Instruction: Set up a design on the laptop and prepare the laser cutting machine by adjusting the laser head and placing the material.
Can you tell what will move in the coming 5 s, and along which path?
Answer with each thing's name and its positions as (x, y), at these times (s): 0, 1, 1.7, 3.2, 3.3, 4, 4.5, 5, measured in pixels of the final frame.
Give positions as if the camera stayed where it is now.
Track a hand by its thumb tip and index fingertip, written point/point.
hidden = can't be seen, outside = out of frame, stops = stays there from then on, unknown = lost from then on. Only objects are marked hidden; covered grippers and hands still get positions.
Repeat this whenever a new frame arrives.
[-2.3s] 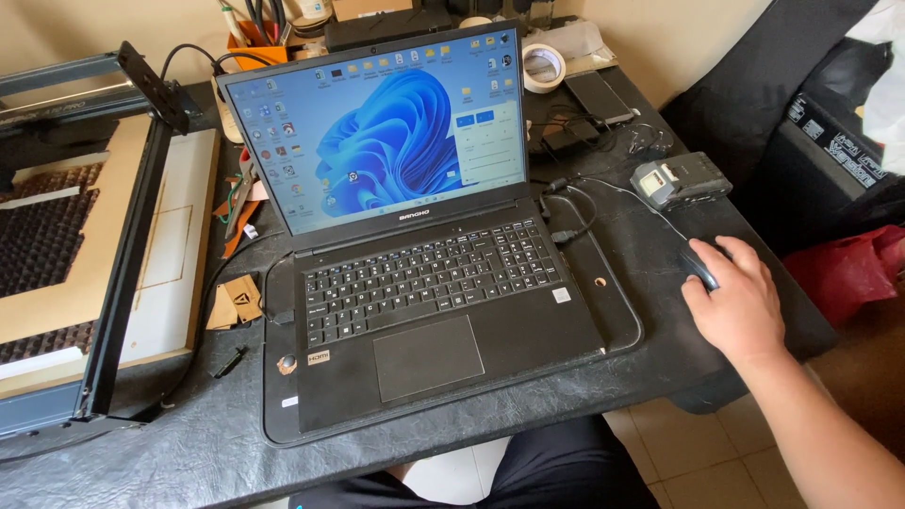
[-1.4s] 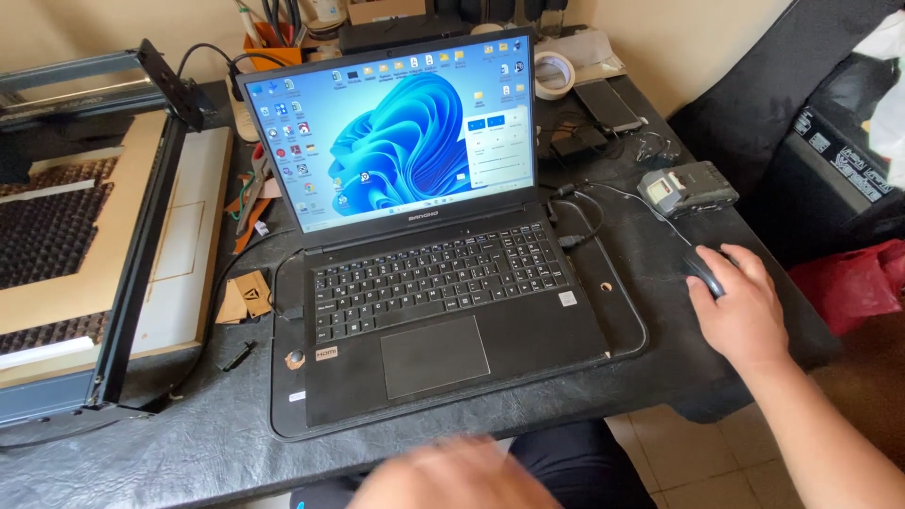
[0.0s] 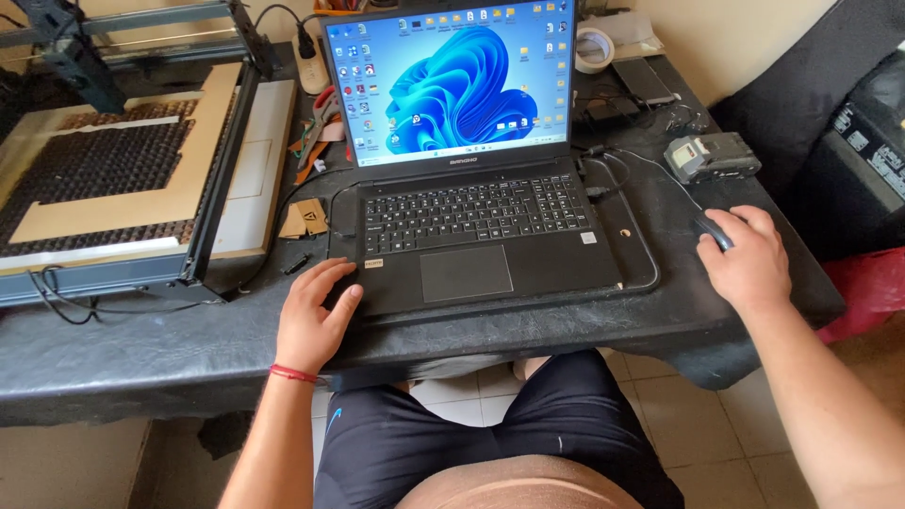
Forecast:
left hand: (358, 288)/(354, 268) (350, 282)/(351, 268) (350, 282)/(352, 270) (346, 281)/(350, 271) (353, 281)/(357, 270) (345, 284)/(349, 272) (347, 284)/(350, 271) (391, 312)/(378, 260)

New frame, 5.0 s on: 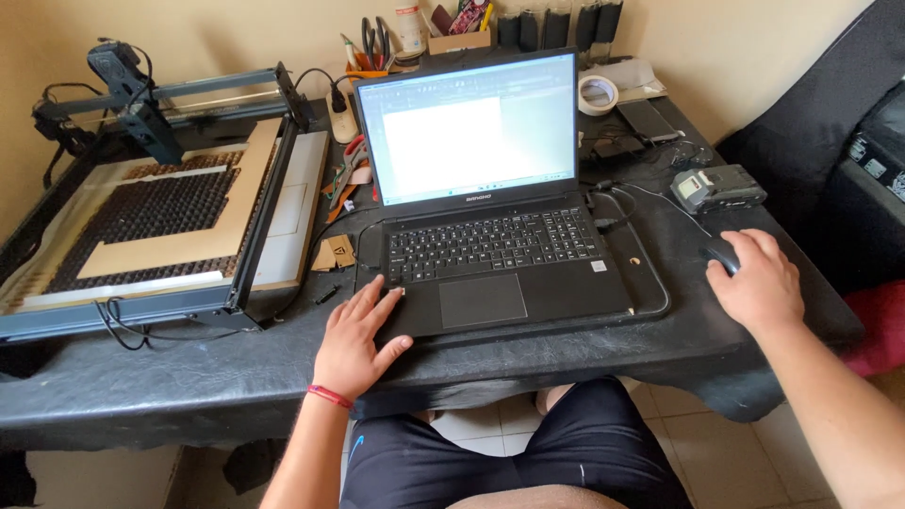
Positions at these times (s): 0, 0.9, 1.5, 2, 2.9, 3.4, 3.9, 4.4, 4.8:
left hand: (410, 339)/(399, 290) (399, 326)/(389, 288) stops

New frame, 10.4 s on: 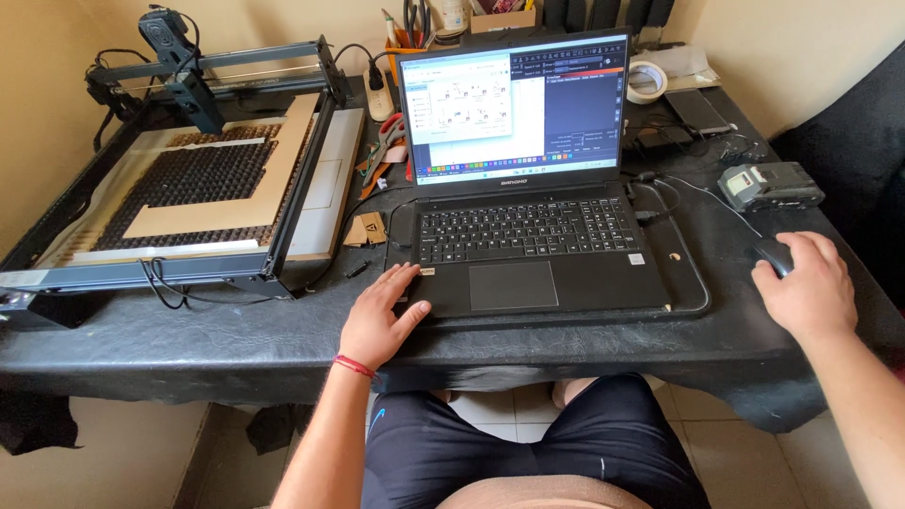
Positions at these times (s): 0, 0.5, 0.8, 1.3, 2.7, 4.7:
left hand: (428, 303)/(418, 268) (428, 303)/(417, 268) (428, 303)/(418, 268) (429, 304)/(419, 268) (444, 232)/(422, 210) (399, 488)/(395, 460)
right hand: (764, 266)/(779, 239) (763, 264)/(780, 236) (761, 261)/(770, 239) (762, 261)/(768, 240) (760, 262)/(767, 238) (757, 266)/(760, 244)

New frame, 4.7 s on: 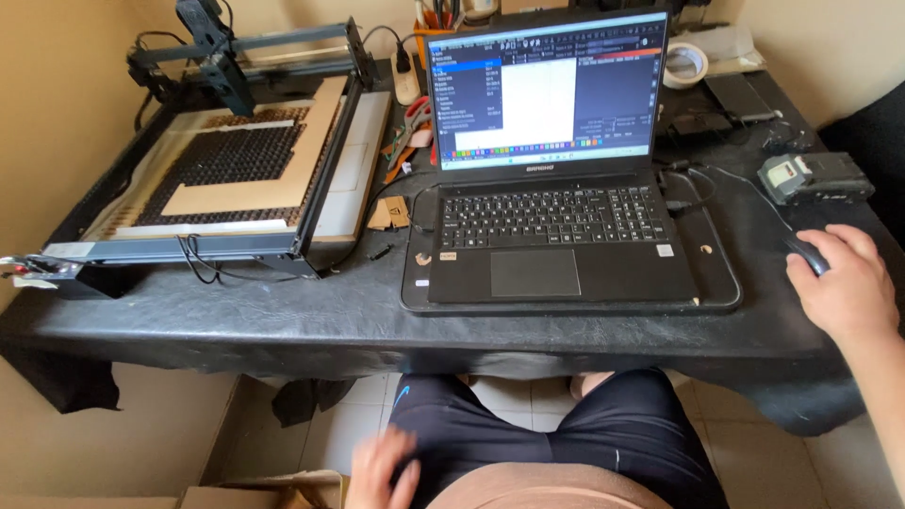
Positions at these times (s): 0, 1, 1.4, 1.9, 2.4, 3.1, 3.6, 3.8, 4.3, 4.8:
left hand: (415, 465)/(412, 438) (392, 451)/(373, 474) (461, 224)/(461, 213) stops
right hand: (796, 262)/(800, 240) (802, 266)/(820, 236) (802, 266)/(826, 245) (803, 263)/(821, 233) (804, 263)/(823, 234) (803, 261)/(823, 234) (804, 262)/(822, 234) (802, 261)/(823, 237) (802, 262)/(826, 234) (801, 262)/(814, 233)

